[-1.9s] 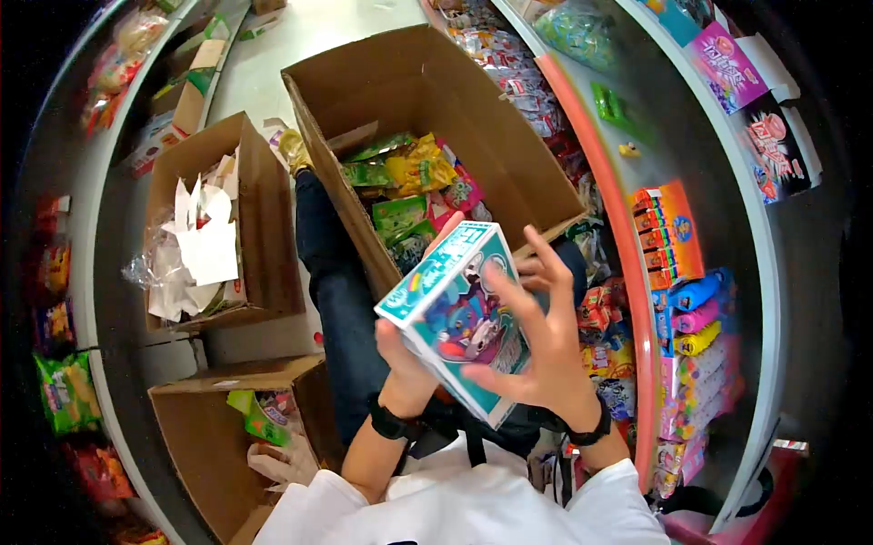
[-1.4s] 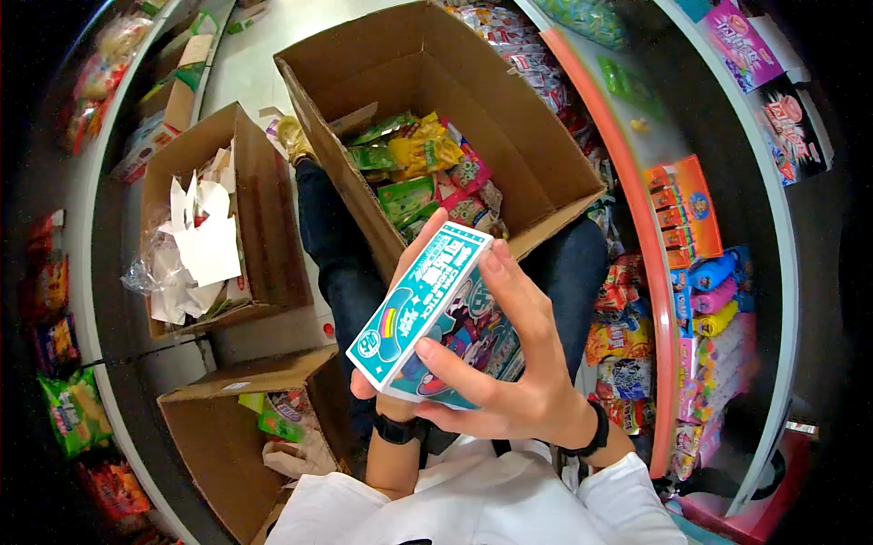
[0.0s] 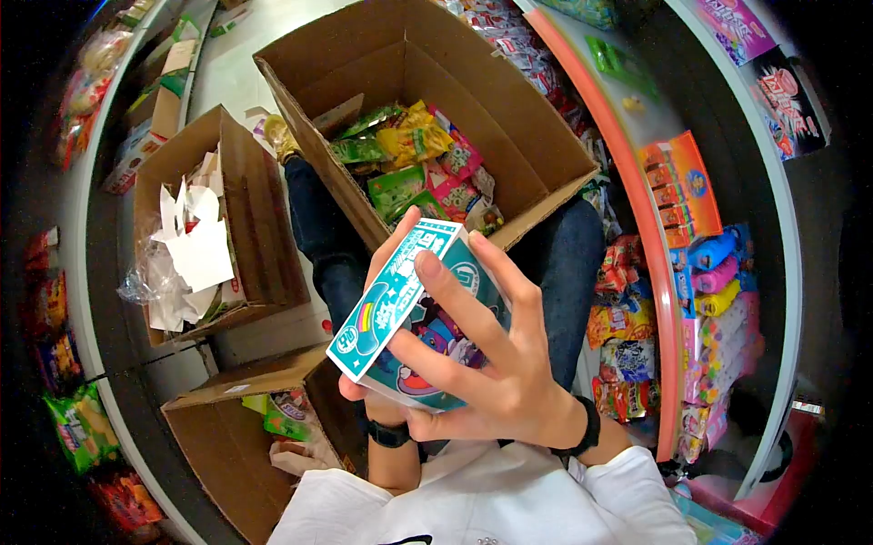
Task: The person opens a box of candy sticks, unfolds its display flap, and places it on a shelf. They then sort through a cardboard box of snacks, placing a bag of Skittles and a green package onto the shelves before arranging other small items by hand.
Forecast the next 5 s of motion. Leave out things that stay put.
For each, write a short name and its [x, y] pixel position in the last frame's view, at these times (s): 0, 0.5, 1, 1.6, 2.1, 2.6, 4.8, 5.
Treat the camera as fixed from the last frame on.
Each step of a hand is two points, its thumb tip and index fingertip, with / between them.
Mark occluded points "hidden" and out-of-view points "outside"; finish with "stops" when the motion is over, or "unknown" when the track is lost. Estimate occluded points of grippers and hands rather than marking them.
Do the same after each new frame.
teal and white candy stick box: [419, 317] [416, 312] [422, 304] [420, 297] [404, 300] [408, 310] [472, 353] [463, 345]
left hand: [318, 415]/[406, 215] [310, 350]/[414, 211] [363, 366]/[388, 214] [366, 367]/[380, 209] [361, 386]/[367, 215] [362, 364]/[374, 238] unknown
right hand: [399, 399]/[391, 340] [425, 342]/[407, 306] [408, 317]/[443, 209] [399, 307]/[445, 214] [401, 301]/[433, 288] [429, 277]/[443, 271] [488, 274]/[491, 259] [491, 272]/[500, 264]

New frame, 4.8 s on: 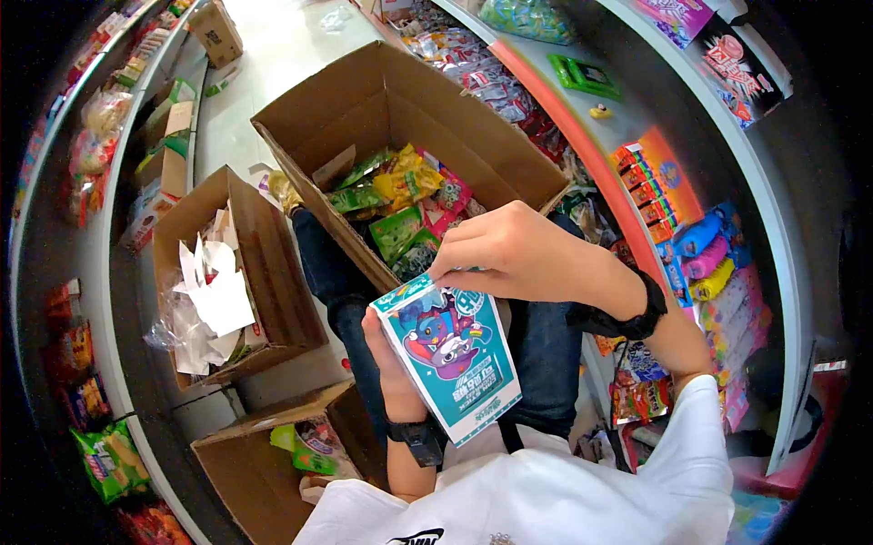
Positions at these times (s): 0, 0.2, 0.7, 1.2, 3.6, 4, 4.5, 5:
teal and white candy stick box: [447, 352] [448, 351] [454, 358] [462, 366] [465, 329] [472, 347] [481, 355] [446, 330]
right hand: [452, 287]/[454, 276] [457, 286]/[464, 279] [459, 290]/[471, 276] [474, 295]/[475, 282] [457, 306]/[442, 279] [445, 298]/[448, 272] [441, 282]/[457, 268] [508, 347]/[506, 319]

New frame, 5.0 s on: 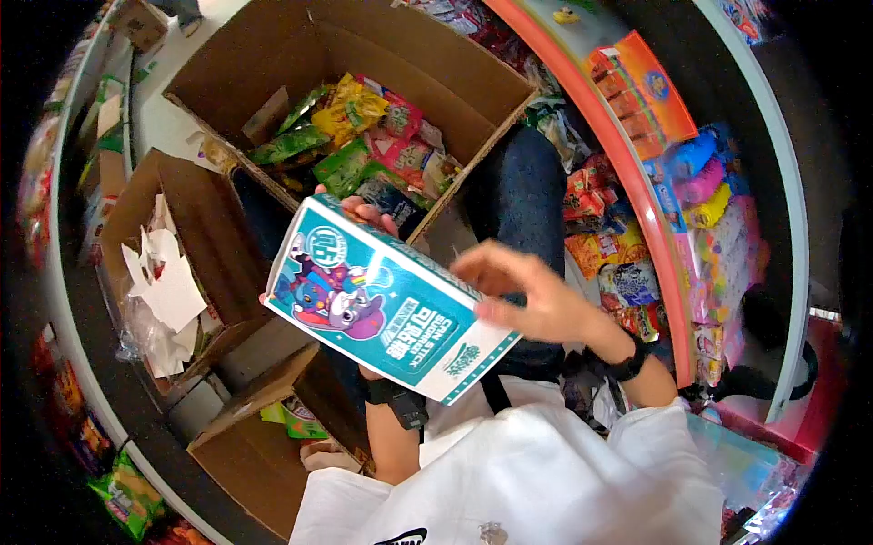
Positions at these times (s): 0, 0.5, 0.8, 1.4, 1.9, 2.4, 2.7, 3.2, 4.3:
teal and white candy stick box: [386, 297] [460, 268] [469, 265] [477, 274] [482, 278] [493, 285] [493, 280] [484, 296] [473, 295]
left hand: [287, 245]/[349, 181] [321, 244]/[386, 189] [336, 240]/[402, 194] [376, 240]/[397, 206] [380, 240]/[428, 216] [397, 240]/[443, 227] [392, 236]/[437, 217] [391, 258]/[430, 242] [358, 262]/[407, 236]
right hand: [470, 312]/[465, 270] [524, 336]/[533, 289] [531, 337]/[540, 288] [554, 341]/[531, 301] [547, 359]/[515, 306] [539, 347]/[525, 281] [539, 331]/[536, 269] [533, 344]/[537, 307] [525, 325]/[527, 303]

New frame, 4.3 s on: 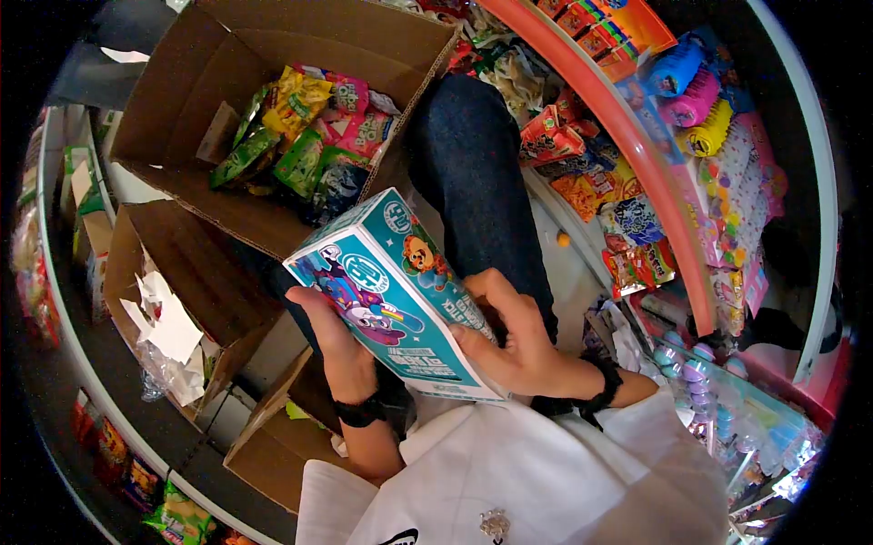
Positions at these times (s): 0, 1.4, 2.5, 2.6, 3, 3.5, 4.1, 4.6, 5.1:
teal and white candy stick box: [394, 300] [386, 308] [379, 293] [378, 295] [372, 297] [367, 296] [360, 297] [368, 297] [376, 297]
left hand: [274, 288]/[329, 240] [260, 300]/[313, 245] [263, 304]/[304, 252] [263, 305]/[303, 254] [270, 317]/[305, 271] [286, 325]/[297, 287] [280, 331]/[293, 289] [276, 321]/[298, 277] [279, 311]/[307, 271]
right hand: [449, 333]/[454, 303] [423, 341]/[457, 322] [448, 327]/[453, 315] [444, 328]/[450, 311] [437, 317]/[448, 301] [445, 300]/[460, 287] [440, 308]/[446, 299] [439, 319]/[437, 308] [438, 317]/[440, 309]

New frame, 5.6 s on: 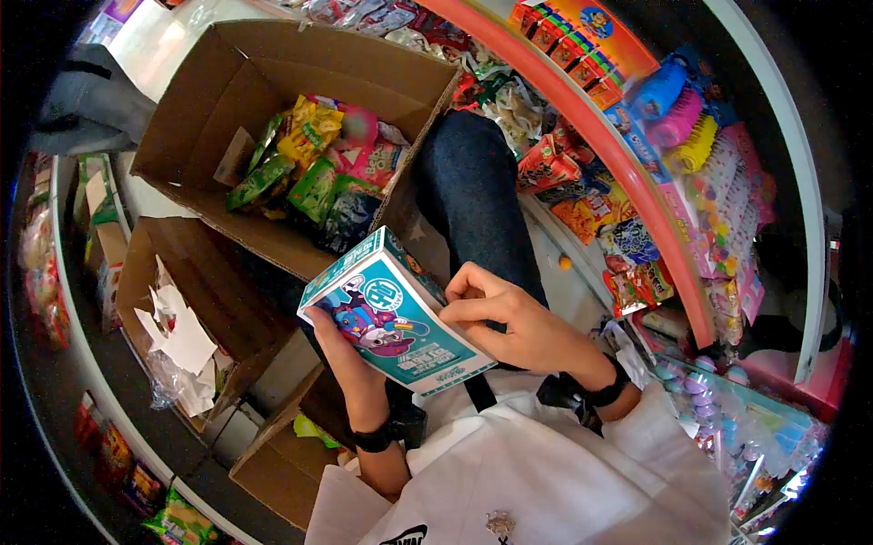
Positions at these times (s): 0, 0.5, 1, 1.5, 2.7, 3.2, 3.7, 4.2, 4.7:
teal and white candy stick box: [393, 315] [404, 319] [411, 325] [412, 325] [418, 314] [413, 311] stops
left hand: [299, 309]/[334, 279] [309, 297]/[353, 276] [323, 290]/[368, 275] [328, 283]/[380, 272] [325, 286]/[371, 268] [312, 294]/[359, 270] [308, 299]/[348, 272] stops
right hand: [460, 332]/[441, 323] [464, 343]/[445, 324] [453, 339]/[439, 324] [465, 349]/[439, 313] [466, 322]/[466, 281] [471, 306]/[465, 276] [463, 310]/[438, 285] [462, 310]/[433, 290] [462, 314]/[440, 295]

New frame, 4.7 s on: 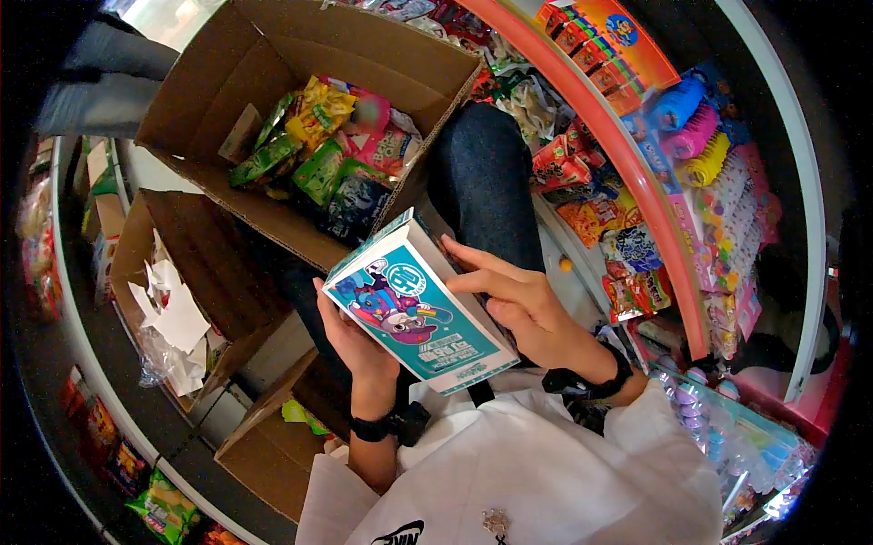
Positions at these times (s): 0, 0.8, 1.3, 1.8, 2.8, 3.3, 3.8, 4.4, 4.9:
teal and white candy stick box: [417, 301] [426, 316] [425, 313] [416, 315] [441, 311] [443, 319] [450, 328] [451, 312] [437, 308]
left hand: [315, 286]/[354, 263] [325, 281]/[396, 241] [308, 284]/[402, 222] [308, 287]/[402, 221] [355, 246]/[427, 219] [374, 258]/[434, 234] [384, 251]/[448, 225] [362, 253]/[410, 222] [354, 237]/[394, 213]
right hand: [474, 307]/[454, 285] [459, 295]/[469, 291] [469, 304]/[478, 297] [471, 352]/[461, 339] [520, 279]/[457, 281] [491, 304]/[436, 293] [488, 360]/[446, 343] [522, 249]/[456, 248] [514, 247]/[437, 244]

